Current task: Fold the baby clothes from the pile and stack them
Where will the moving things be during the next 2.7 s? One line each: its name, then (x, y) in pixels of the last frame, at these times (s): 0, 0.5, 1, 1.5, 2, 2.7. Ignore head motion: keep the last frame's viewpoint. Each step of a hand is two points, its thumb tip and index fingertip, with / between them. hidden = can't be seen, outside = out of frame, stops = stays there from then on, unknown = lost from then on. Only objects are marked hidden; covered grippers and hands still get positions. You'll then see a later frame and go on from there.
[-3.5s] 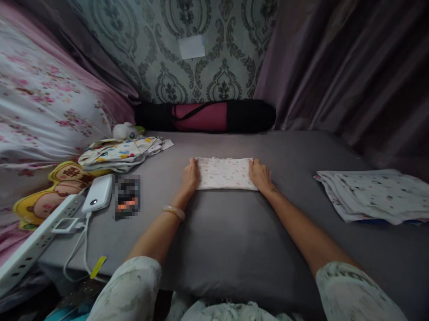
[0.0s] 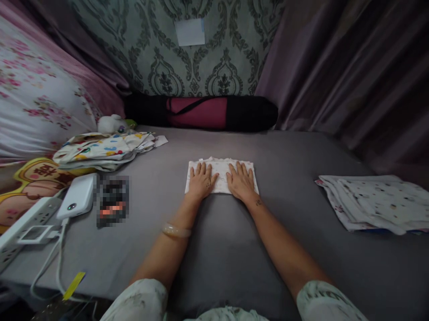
left hand: (217, 175)/(210, 166) (220, 177)/(218, 168) (200, 162)/(202, 156) (190, 157)/(195, 156) (174, 155)/(182, 153) (218, 170)/(216, 162)
right hand: (228, 174)/(230, 165) (223, 176)/(223, 167) (209, 175)/(211, 166) (195, 177)/(197, 166) (186, 180)/(186, 167) (222, 170)/(224, 161)

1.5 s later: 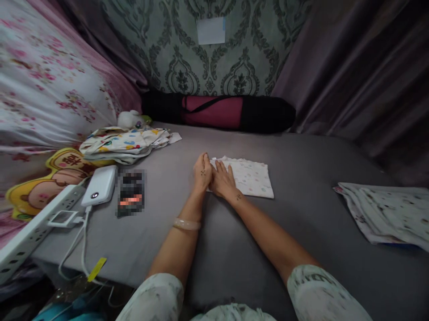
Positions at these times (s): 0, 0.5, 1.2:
left hand: (205, 155)/(210, 155) (190, 152)/(197, 151) (231, 169)/(229, 161)
right hand: (209, 176)/(210, 164) (200, 178)/(200, 165) (235, 170)/(237, 161)

